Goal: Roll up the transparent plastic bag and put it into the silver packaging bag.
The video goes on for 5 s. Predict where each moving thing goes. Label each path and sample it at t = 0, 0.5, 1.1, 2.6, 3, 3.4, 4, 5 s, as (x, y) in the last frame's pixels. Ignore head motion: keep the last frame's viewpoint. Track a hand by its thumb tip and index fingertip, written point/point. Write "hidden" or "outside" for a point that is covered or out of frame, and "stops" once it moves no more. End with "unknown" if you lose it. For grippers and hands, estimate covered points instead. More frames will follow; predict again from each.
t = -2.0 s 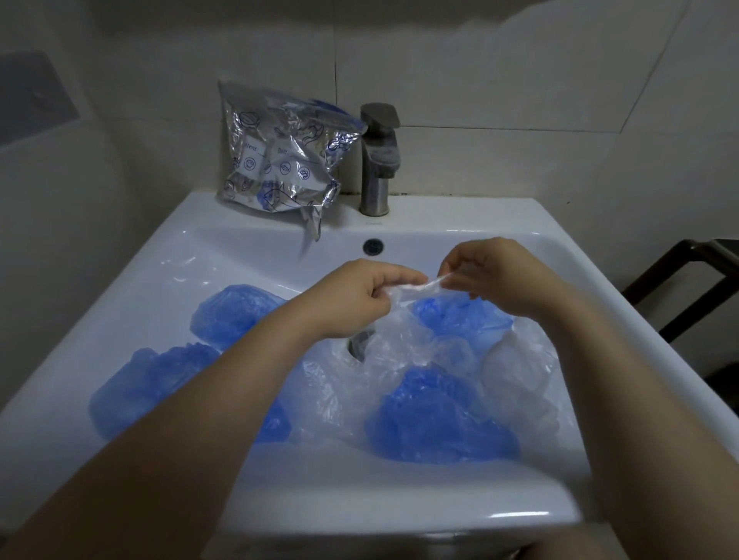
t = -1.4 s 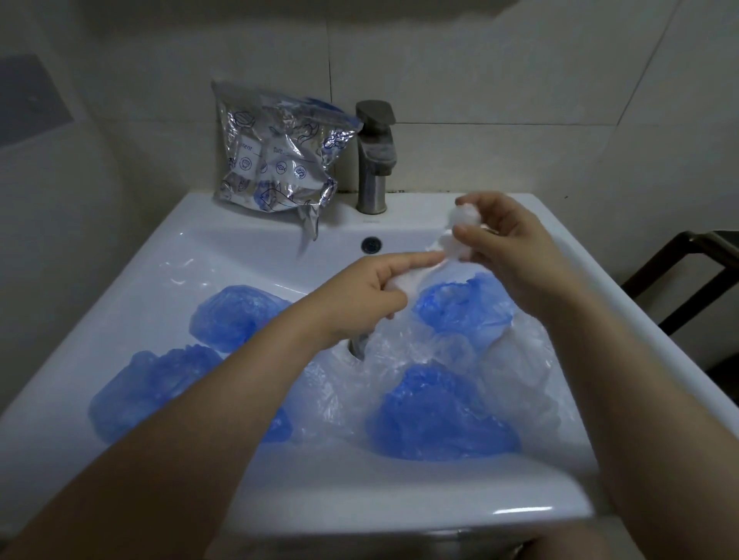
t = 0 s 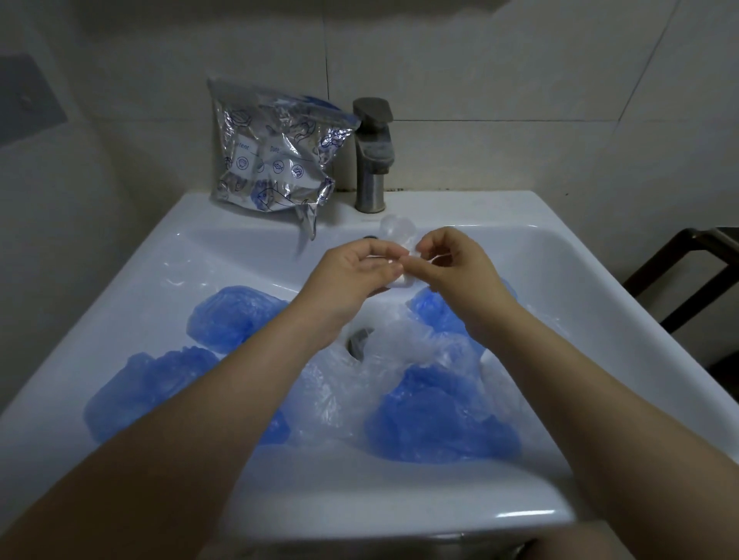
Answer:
transparent plastic bag: (403, 256) (408, 257) (406, 254) (390, 262) (393, 271) (383, 213) (321, 47) hidden
left hand: (401, 269)/(408, 256) (397, 275)/(394, 263) (385, 255)/(405, 269) (393, 267)/(390, 264) (396, 275)/(388, 268) (380, 204)/(379, 200) (294, 129)/(295, 102) (285, 99)/(277, 64)
right hand: (400, 253)/(410, 253) (397, 263)/(390, 261) (395, 261)/(395, 264) (393, 270)/(385, 269) (392, 266)/(388, 275) (388, 213)/(387, 214) (315, 51)/(324, 45) (329, 205)/(334, 215)

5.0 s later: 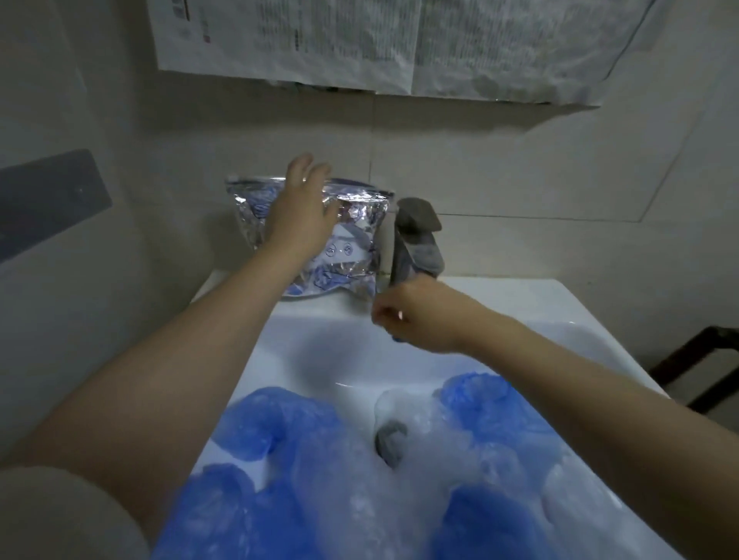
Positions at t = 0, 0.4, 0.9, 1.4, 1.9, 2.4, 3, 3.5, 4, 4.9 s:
transparent plastic bag: (425, 436) (425, 436) (421, 398) (445, 346) (447, 319) (440, 339) (408, 341) (456, 351) (414, 354) (425, 353)
small blue plastic bag: (271, 425) (271, 425) (271, 425) (403, 391) (403, 433) stops
large blue plastic bag: (231, 520) (231, 520) (272, 541) (343, 496) outside stops
crumpled transparent plastic bag: (346, 496) (346, 496) (368, 497) (436, 457) (483, 522) stops
left hand: (335, 201)/(329, 168) (425, 385)/(398, 350) (323, 512)/(335, 448) (400, 436)/(397, 363) (428, 357)/(427, 366) (414, 300)/(400, 324) (393, 309)/(398, 321) (438, 378)/(441, 350) (334, 322)/(336, 312) (357, 306)/(380, 301)
right hand: (379, 310)/(381, 319) (418, 451)/(439, 449) (438, 412)/(445, 408) (473, 338)/(476, 332) (480, 323)/(475, 321) (485, 318)/(482, 308) (424, 365)/(422, 332) (525, 333)/(511, 316) (499, 348)/(492, 334) (535, 400)/(554, 392)

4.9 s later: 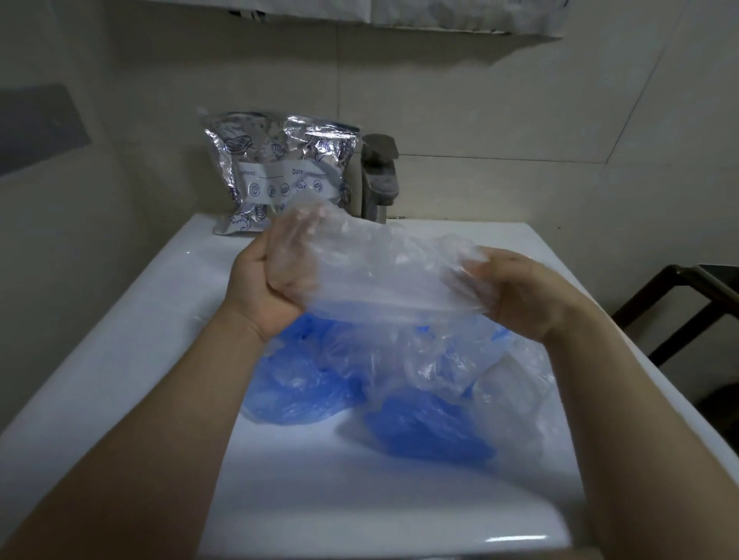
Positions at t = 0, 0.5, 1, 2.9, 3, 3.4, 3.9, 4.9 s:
transparent plastic bag: (375, 266) (400, 267) (532, 169) (455, 320) (439, 323) (411, 322) (414, 324) (398, 310)
left hand: (303, 211)/(326, 210) (329, 242)/(339, 217) (373, 242)/(390, 249) (351, 274)/(379, 281) (348, 240)/(365, 284) (380, 275)/(377, 252) (371, 284)/(383, 261) (353, 251)/(368, 260)
right hand: (460, 292)/(474, 281) (476, 224)/(478, 234) (521, 207)/(497, 182) unknown

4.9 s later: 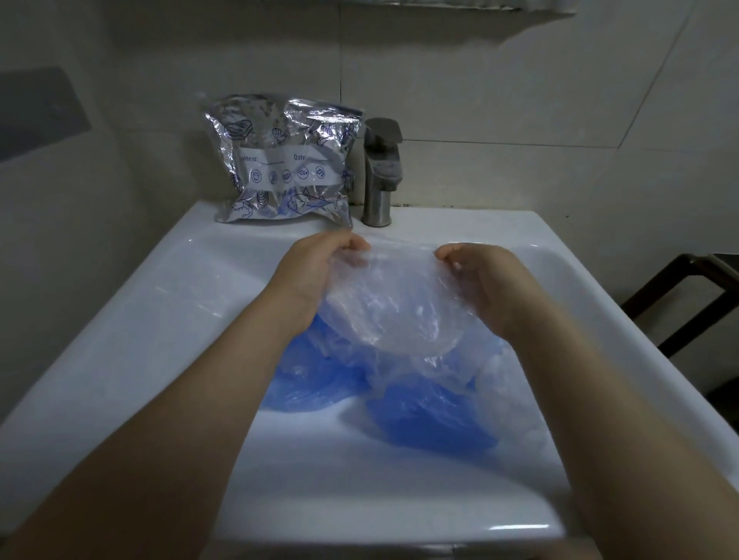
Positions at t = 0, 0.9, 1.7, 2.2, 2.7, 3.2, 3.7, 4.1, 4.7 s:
transparent plastic bag: (400, 298) (406, 288) (396, 276) (403, 272) (408, 271) (412, 269) (416, 268) (405, 278) (409, 274)
left hand: (354, 238)/(369, 247) (366, 260)/(369, 264) (364, 264)/(377, 237) (358, 258)/(371, 257) (368, 249)/(380, 251) (378, 257)/(380, 246) (366, 259)/(394, 252) (388, 276)/(383, 262) (377, 282)/(382, 268)
right hand: (443, 256)/(430, 260) (467, 245)/(455, 242) (444, 254)/(444, 249) (463, 245)/(450, 244) (450, 249)/(441, 248) (450, 249)/(451, 254) (473, 257)/(459, 253) (427, 265)/(428, 269) (445, 267)/(446, 273)

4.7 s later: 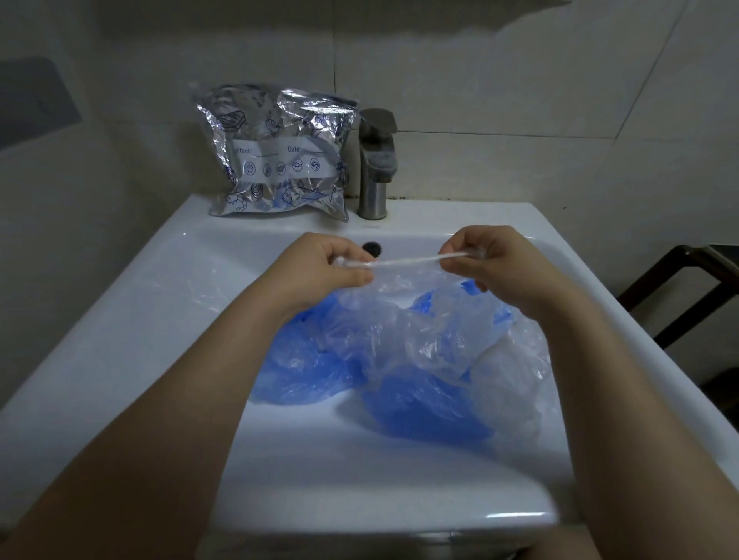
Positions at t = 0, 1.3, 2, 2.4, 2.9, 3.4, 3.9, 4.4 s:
transparent plastic bag: (404, 266) (405, 250) (393, 243) (383, 254) (385, 271) (365, 266) (377, 260) (383, 260)
left hand: (373, 274)/(377, 260) (374, 260)/(385, 239) (339, 222)/(360, 213) (363, 219)/(357, 229) (383, 247)/(395, 242) (366, 260)/(370, 236) (389, 263)/(399, 242) (393, 276)/(399, 241)
right hand: (441, 259)/(442, 264) (424, 257)/(437, 254) (427, 254)/(428, 266) (414, 273)/(400, 274) (400, 285)/(384, 275) (412, 300)/(387, 296) (389, 274)/(404, 294) (394, 252)/(405, 270)

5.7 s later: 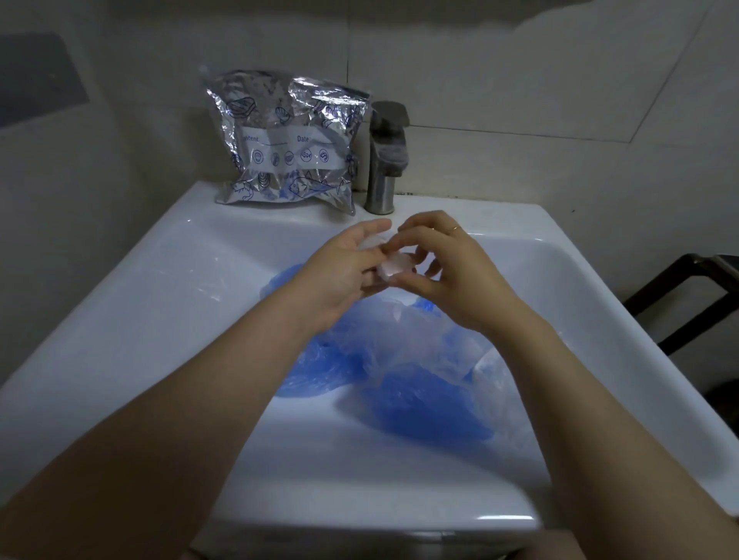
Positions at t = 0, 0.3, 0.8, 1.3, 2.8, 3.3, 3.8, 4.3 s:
transparent plastic bag: (395, 266) (387, 257) (389, 267) (387, 254) (324, 74) (288, 74) hidden hidden
left hand: (387, 248)/(396, 223) (378, 239)/(386, 227) (381, 270)/(398, 265) (382, 251)/(403, 246) (264, 93)/(278, 53) (274, 92)/(278, 92) (285, 118)/(290, 119) (279, 127)/(268, 59)
right hand: (388, 276)/(384, 248) (391, 264)/(383, 251) (387, 270)/(396, 279) (385, 280)/(382, 252) (321, 69)/(325, 70) (292, 65)/(290, 55) (301, 110)/(299, 116) (332, 182)/(332, 189)

